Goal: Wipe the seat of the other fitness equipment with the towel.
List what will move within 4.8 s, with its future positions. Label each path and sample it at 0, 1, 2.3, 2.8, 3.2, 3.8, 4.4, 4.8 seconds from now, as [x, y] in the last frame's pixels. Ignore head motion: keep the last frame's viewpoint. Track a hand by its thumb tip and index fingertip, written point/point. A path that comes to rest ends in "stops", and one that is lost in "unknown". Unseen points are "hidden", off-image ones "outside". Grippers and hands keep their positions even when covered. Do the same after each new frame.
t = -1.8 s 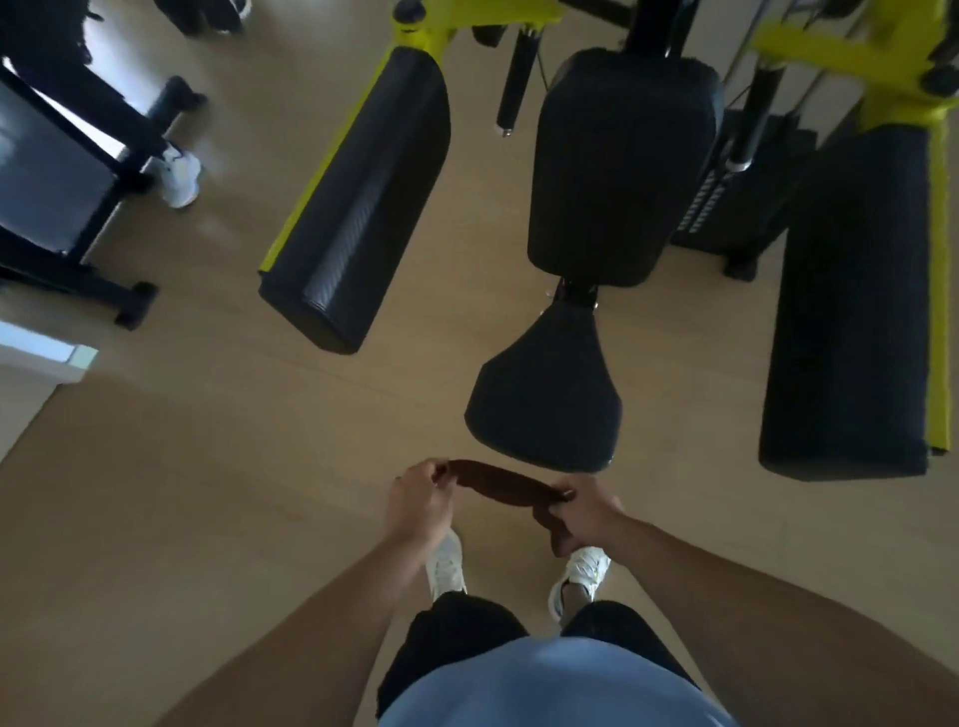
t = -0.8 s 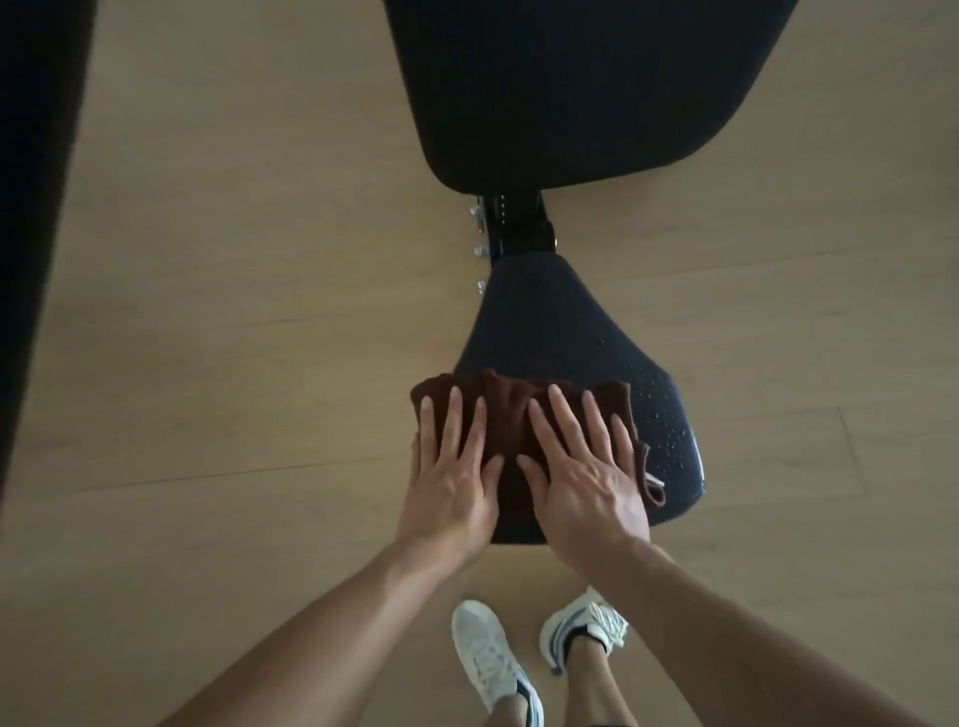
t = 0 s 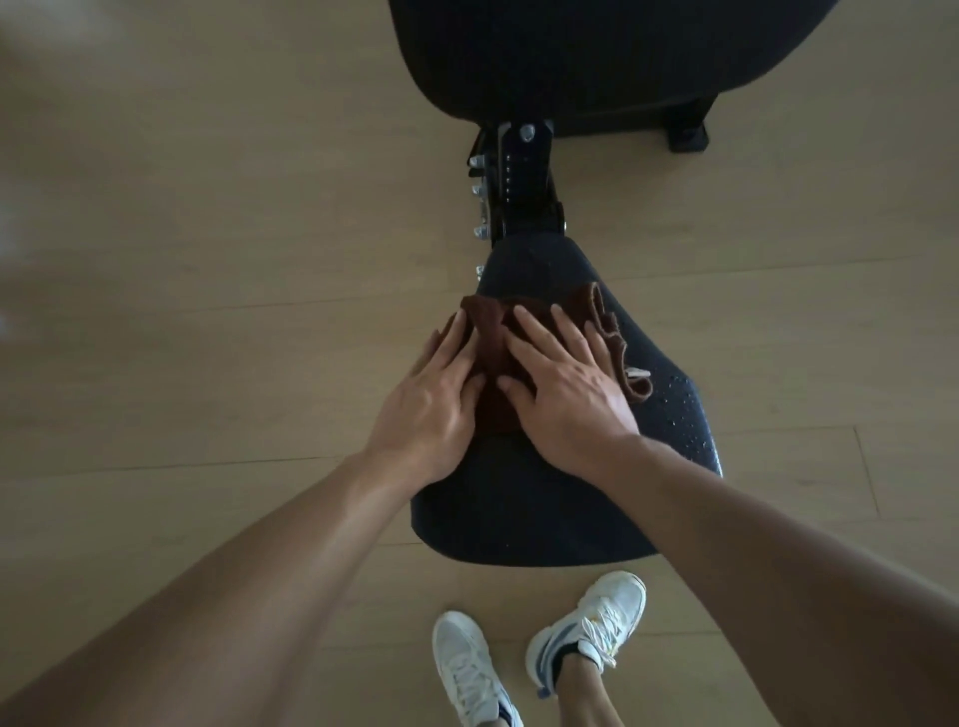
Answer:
brown towel: [524, 357] [625, 410] [508, 362] [479, 387] [482, 345] [483, 339] [543, 284] [585, 331]
left hand: [480, 370]/[482, 316] [665, 449]/[678, 384] [462, 373]/[445, 326] [428, 414]/[421, 377] [439, 373]/[436, 365] [429, 367]/[449, 361] [578, 309]/[577, 263] [592, 369]/[585, 315]
right hand: [504, 372]/[499, 319] [673, 491]/[695, 436] [473, 381]/[460, 343] [458, 399]/[425, 369] [457, 356]/[425, 339] [435, 355]/[427, 324] [609, 294]/[613, 256] [625, 346]/[642, 304]

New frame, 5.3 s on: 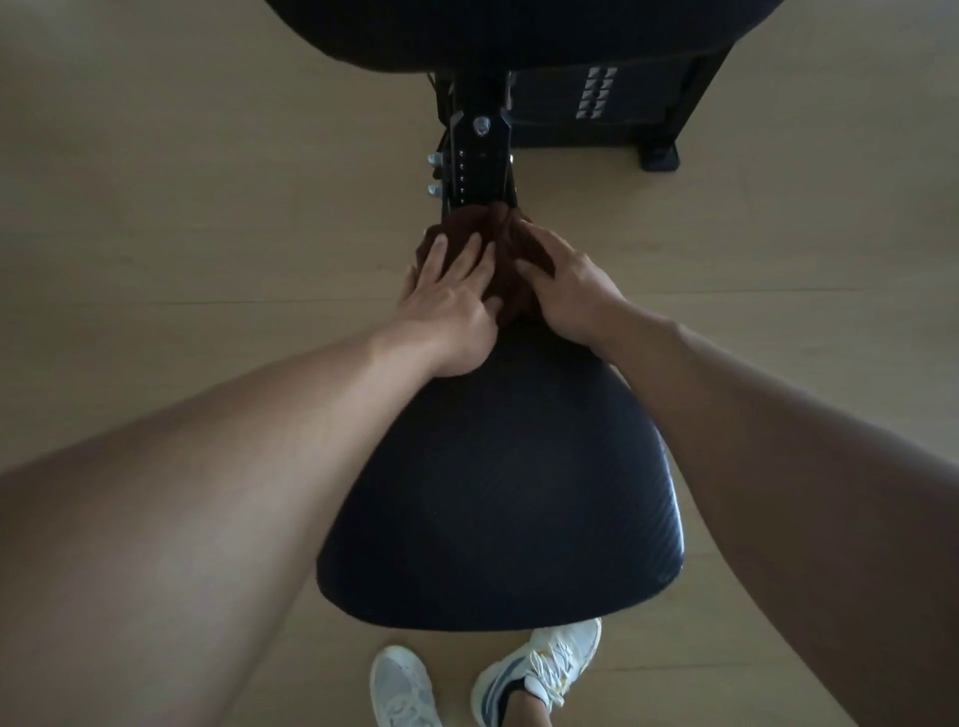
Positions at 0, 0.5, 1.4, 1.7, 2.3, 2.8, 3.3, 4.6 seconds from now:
brown towel: [491, 258] [582, 381] [401, 339] [422, 293] [379, 329] [358, 553] [613, 561] [408, 406]
left hand: [494, 293]/[488, 238] [575, 433]/[588, 372] [347, 395]/[332, 349] [275, 509]/[270, 467] [242, 522]/[252, 482] [309, 656]/[272, 572] [596, 688]/[577, 571] [335, 454]/[321, 388]
right hand: [517, 260]/[518, 223] [632, 418]/[606, 371] [388, 353]/[382, 299] [358, 351]/[391, 346] [355, 347]/[379, 346] [374, 657]/[355, 638] [683, 612]/[675, 518] [349, 388]/[339, 364]

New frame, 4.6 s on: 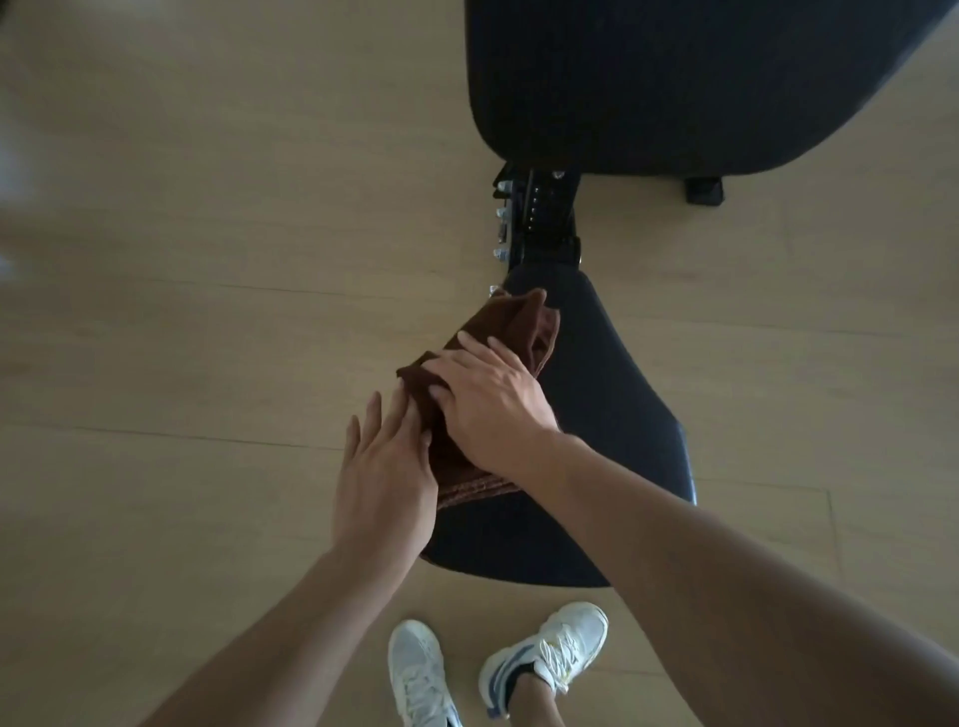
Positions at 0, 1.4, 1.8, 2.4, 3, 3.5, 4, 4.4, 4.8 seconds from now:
brown towel: [479, 397] outside outside outside outside [590, 615] [504, 515] [520, 439] [553, 348]
left hand: [422, 429]/[412, 375] outside unknown
right hand: [435, 377]/[424, 357] outside outside outside outside [575, 696]/[557, 567] [566, 571]/[560, 535] [479, 502]/[489, 428] [500, 351]/[487, 308]

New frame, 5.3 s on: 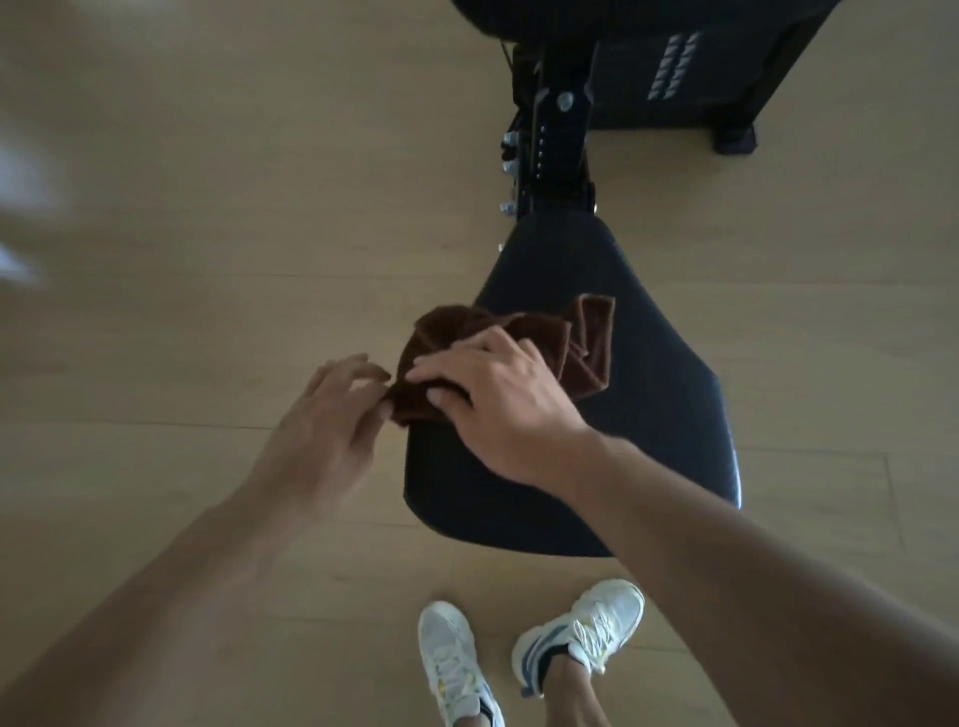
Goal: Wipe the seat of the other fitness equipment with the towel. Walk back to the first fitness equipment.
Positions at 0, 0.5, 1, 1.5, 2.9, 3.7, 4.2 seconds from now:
brown towel: [506, 352] [615, 455] [639, 349] [550, 256] hidden hidden hidden
left hand: [391, 404]/[395, 417] [632, 532]/[628, 529] [665, 365]/[671, 372] [521, 281]/[535, 282] unknown
right hand: [433, 381]/[405, 363] [664, 536]/[704, 469] [691, 363]/[706, 345] [527, 249]/[531, 209] unknown

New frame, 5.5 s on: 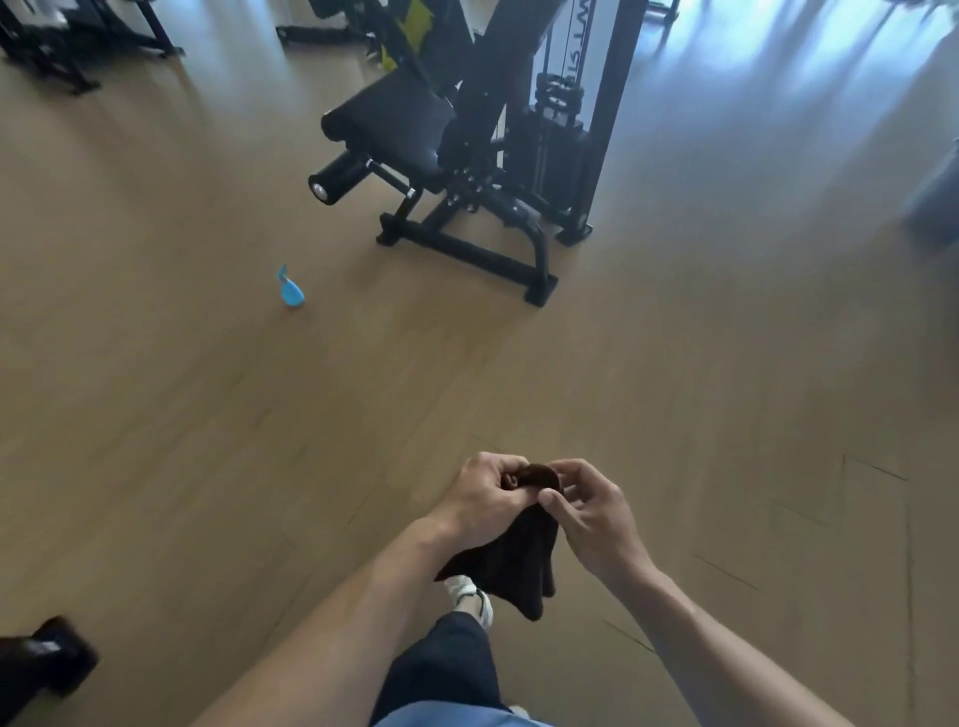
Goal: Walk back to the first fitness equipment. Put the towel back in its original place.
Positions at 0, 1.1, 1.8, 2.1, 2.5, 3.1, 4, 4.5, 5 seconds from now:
brown towel: [517, 547] [518, 206] [546, 146] [517, 109] [524, 109] [525, 103] [543, 101] [561, 103] [560, 100]
left hand: [546, 485]/[547, 494] [547, 175]/[548, 181] [537, 96]/[536, 114] [545, 80]/[548, 98] [517, 62]/[526, 70] [501, 95]/[493, 107] [516, 84]/[522, 101] [549, 117]/[551, 115] [521, 113]/[525, 115]
right hand: [533, 495]/[541, 477] [537, 220]/[540, 209] [571, 159]/[559, 158] [535, 125]/[528, 123] [542, 116]/[544, 124] [552, 100]/[556, 112] [534, 94]/[532, 97] [566, 84]/[554, 84] [576, 89]/[572, 86]

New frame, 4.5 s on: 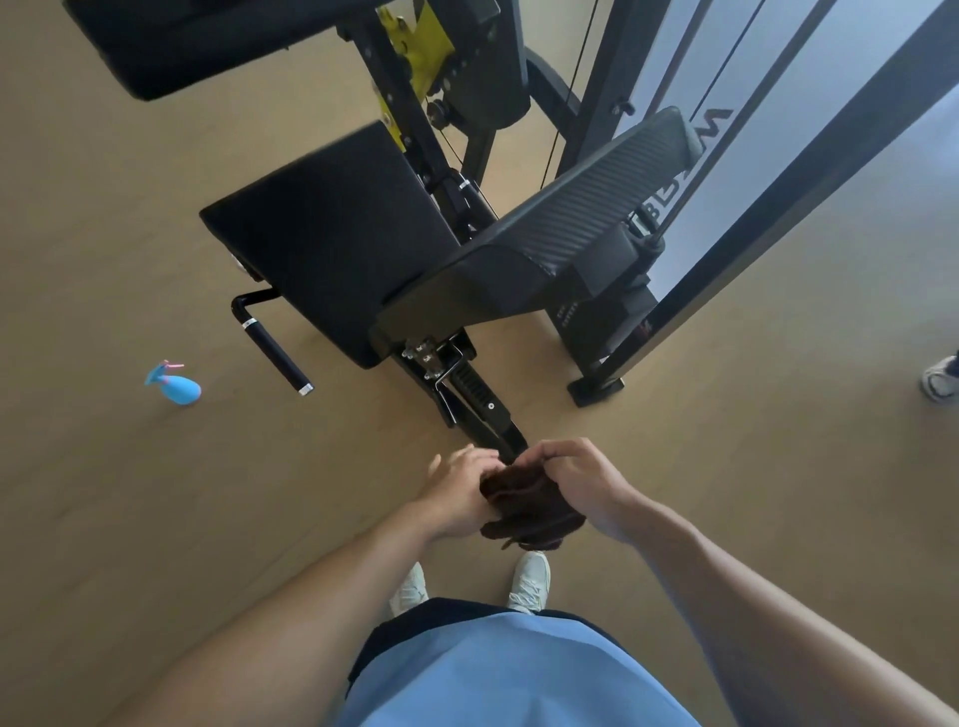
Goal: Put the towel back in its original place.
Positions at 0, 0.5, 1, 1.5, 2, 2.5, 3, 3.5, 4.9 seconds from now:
brown towel: [530, 505] [536, 486] [529, 479] [518, 492] [529, 460] [659, 460] [634, 475] [588, 457] [519, 436]
left hand: [503, 507]/[515, 486] [449, 471]/[460, 471] [434, 482]/[454, 476] [504, 503]/[527, 482] [511, 508]/[537, 463] [689, 534]/[692, 481] [605, 490]/[571, 492] [537, 494]/[535, 496] [487, 460]/[473, 453]
right hand: [555, 469]/[519, 483] [573, 493]/[570, 472] [596, 457]/[587, 450] [517, 475]/[514, 481] [551, 458]/[540, 457] [653, 458]/[658, 457] [646, 461]/[630, 460] [623, 419]/[619, 422] [557, 408]/[550, 402]

